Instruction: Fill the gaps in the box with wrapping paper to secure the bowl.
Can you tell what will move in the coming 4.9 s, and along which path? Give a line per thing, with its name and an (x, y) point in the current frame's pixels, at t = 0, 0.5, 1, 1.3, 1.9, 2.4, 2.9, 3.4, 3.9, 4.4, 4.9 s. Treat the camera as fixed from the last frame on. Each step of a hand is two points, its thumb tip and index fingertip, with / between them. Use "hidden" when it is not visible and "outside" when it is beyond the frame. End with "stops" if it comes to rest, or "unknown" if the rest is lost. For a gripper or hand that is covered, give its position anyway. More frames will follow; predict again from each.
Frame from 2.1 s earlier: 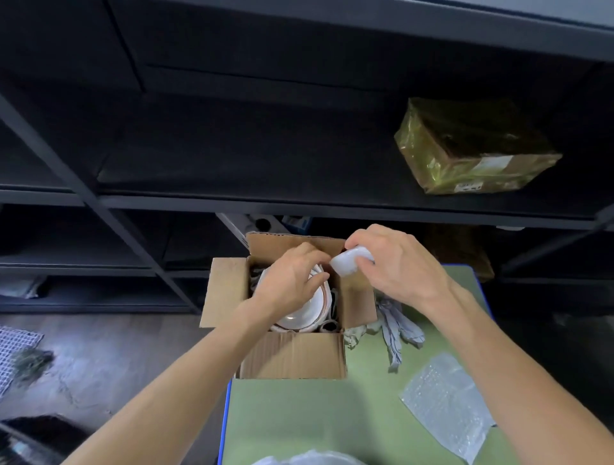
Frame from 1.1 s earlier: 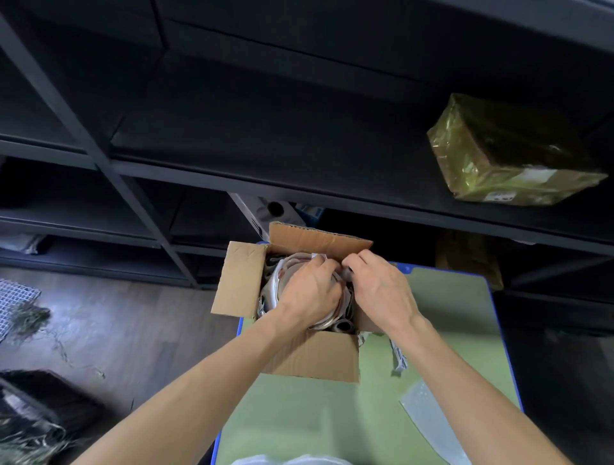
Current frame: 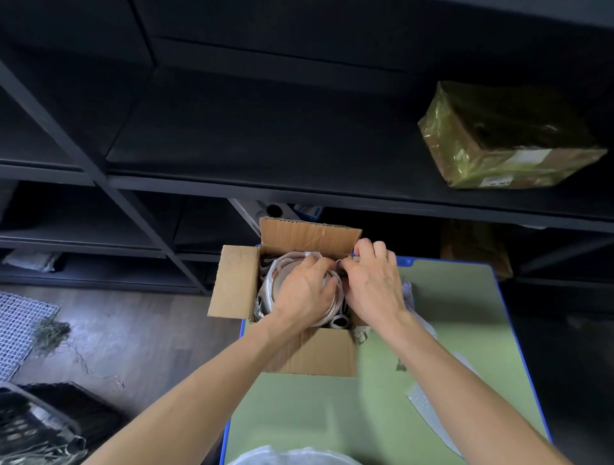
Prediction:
left hand: (332, 274)/(334, 266) (332, 270)/(337, 265) (323, 275)/(320, 267) (335, 282)/(337, 280) (341, 302)/(332, 299) (324, 299)/(316, 307) (283, 276)/(265, 284) (266, 279)/(272, 266) (265, 284)/(272, 262) (328, 290)/(317, 294) (414, 374)/(405, 371)
right hand: (351, 276)/(351, 272) (354, 278)/(352, 279) (370, 273)/(361, 270) (377, 287)/(364, 274) (368, 331)/(346, 329) (365, 321)/(343, 314) (337, 288)/(331, 269) (344, 288)/(331, 271) (337, 294)/(329, 270) (359, 314)/(351, 306) (419, 352)/(409, 345)

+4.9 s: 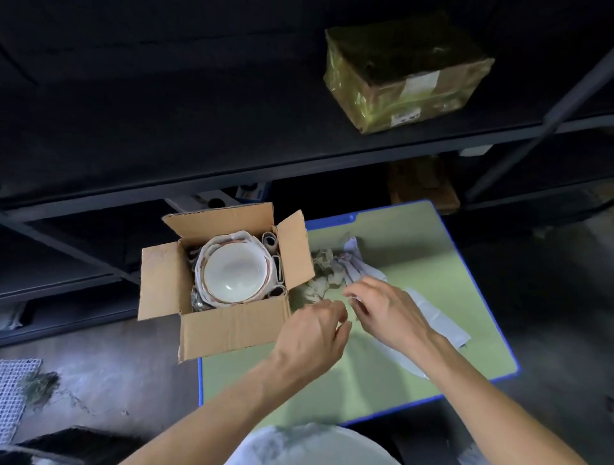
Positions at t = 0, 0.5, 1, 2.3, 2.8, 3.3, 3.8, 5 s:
crumpled white paper wad: (324, 263) (325, 260) (337, 260) (277, 268) (230, 258) (272, 233) (280, 265) (279, 280)
left hand: (347, 318)/(342, 318) (328, 280)/(313, 270) (334, 275)/(316, 250) (274, 280)/(267, 264) (221, 257)/(225, 244) (252, 228)/(254, 224) (261, 284)/(257, 276) (275, 291)/(260, 291)
right hand: (354, 297)/(345, 294) (330, 260)/(326, 238) (341, 259)/(336, 246) (277, 279)/(267, 264) (223, 265)/(216, 253) (260, 242)/(262, 229) (285, 273)/(270, 259) (292, 288)/(286, 295)

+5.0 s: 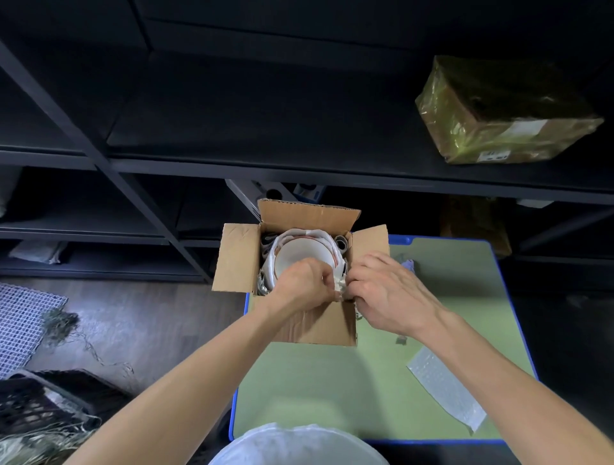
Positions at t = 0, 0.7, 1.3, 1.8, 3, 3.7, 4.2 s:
crumpled white paper wad: (364, 307) (364, 307) (364, 307) (364, 307) (387, 309) (384, 258) (342, 237)
left hand: (341, 294)/(328, 291) (325, 286)/(307, 300) (333, 287)/(333, 294) (393, 264)/(381, 277) (391, 317)/(388, 312) (373, 254)/(371, 256) (328, 239)/(332, 235)
right hand: (364, 297)/(354, 301) (348, 299)/(339, 301) (346, 294)/(349, 303) (415, 274)/(408, 274) (397, 321)/(385, 303) (388, 268)/(381, 235) (350, 246)/(356, 246)

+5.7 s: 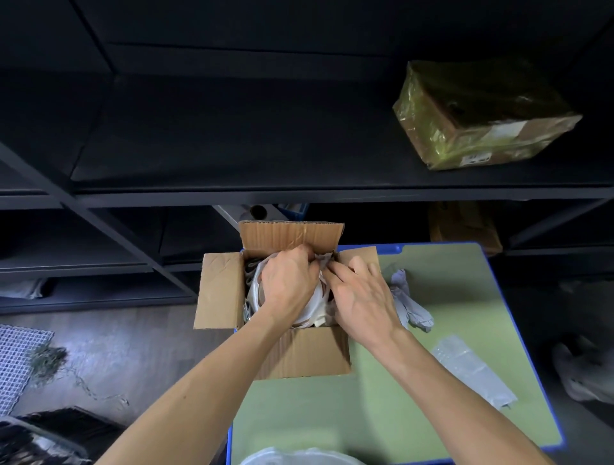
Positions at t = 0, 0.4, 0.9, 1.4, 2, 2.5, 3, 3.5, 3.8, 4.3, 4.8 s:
crumpled white paper wad: (383, 307) (383, 307) (383, 307) (383, 307) (383, 307) (391, 304) (404, 321) (381, 318) (313, 311) (263, 288) (251, 273)
left hand: (316, 256)/(309, 264) (311, 263)/(317, 255) (315, 269)/(322, 259) (331, 278)/(336, 278) (404, 334)/(400, 327) (390, 312)/(378, 302) (408, 332)/(406, 328) (389, 334)/(382, 327) (304, 313)/(306, 303) (255, 294)/(257, 280) (254, 270)/(252, 258)
right hand: (342, 293)/(327, 275) (342, 292)/(328, 266) (353, 297)/(337, 280) (386, 295)/(370, 287) (421, 332)/(409, 314) (411, 325)/(406, 320) (422, 334)/(405, 306) (396, 333)/(379, 304) (324, 314)/(308, 291) (267, 299)/(266, 285) (261, 285)/(258, 267)

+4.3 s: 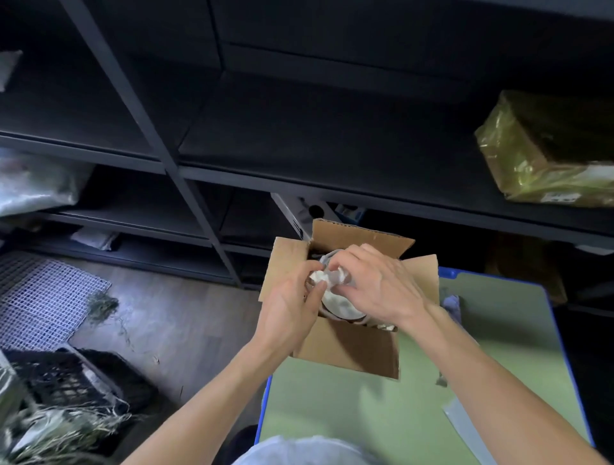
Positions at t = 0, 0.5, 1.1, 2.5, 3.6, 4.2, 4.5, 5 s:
crumpled white paper wad: (328, 278) (319, 262) (321, 253) (322, 254) (319, 257) stops
left hand: (323, 281)/(327, 269) (325, 259)/(324, 248) (320, 248)/(316, 235) (312, 256)/(310, 260) (322, 258)/(316, 263) (318, 271)/(318, 272) (310, 272)/(312, 272) (367, 288)/(363, 302)
right hand: (332, 288)/(334, 275) (329, 275)/(328, 258) (331, 259)/(328, 246) (346, 258)/(334, 252) (343, 272)/(329, 249) (347, 280)/(332, 253) (359, 282)/(339, 253) (402, 286)/(388, 280)

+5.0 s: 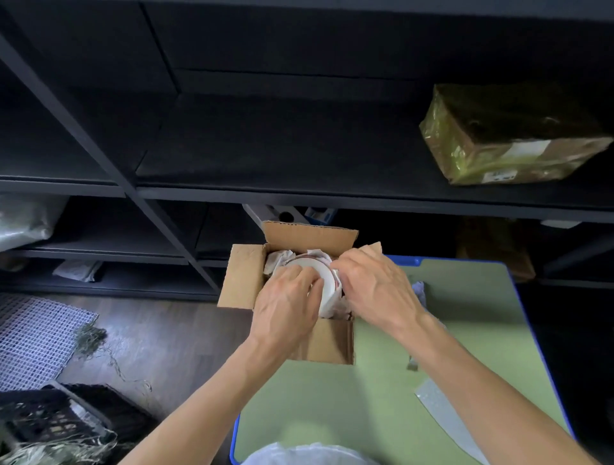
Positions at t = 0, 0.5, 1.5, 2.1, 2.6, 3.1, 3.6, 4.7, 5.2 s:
crumpled white paper wad: hidden (386, 297) (400, 339) (413, 354) (329, 303) (279, 287) (258, 287) (263, 299) (261, 299)
left hand: (312, 279)/(310, 294) (422, 341)/(417, 335) (392, 347)/(398, 333) (422, 360)/(416, 345) (335, 315)/(329, 292) (266, 273)/(275, 269) (251, 291)/(263, 265) (262, 278)/(270, 283) (262, 291)/(271, 285)
right hand: (347, 275)/(336, 270) (434, 305)/(425, 291) (419, 354)/(405, 330) (419, 351)/(416, 338) (338, 305)/(327, 283) (279, 299)/(284, 284) (266, 306)/(269, 293) (268, 310)/(266, 305) (264, 305)/(265, 298)

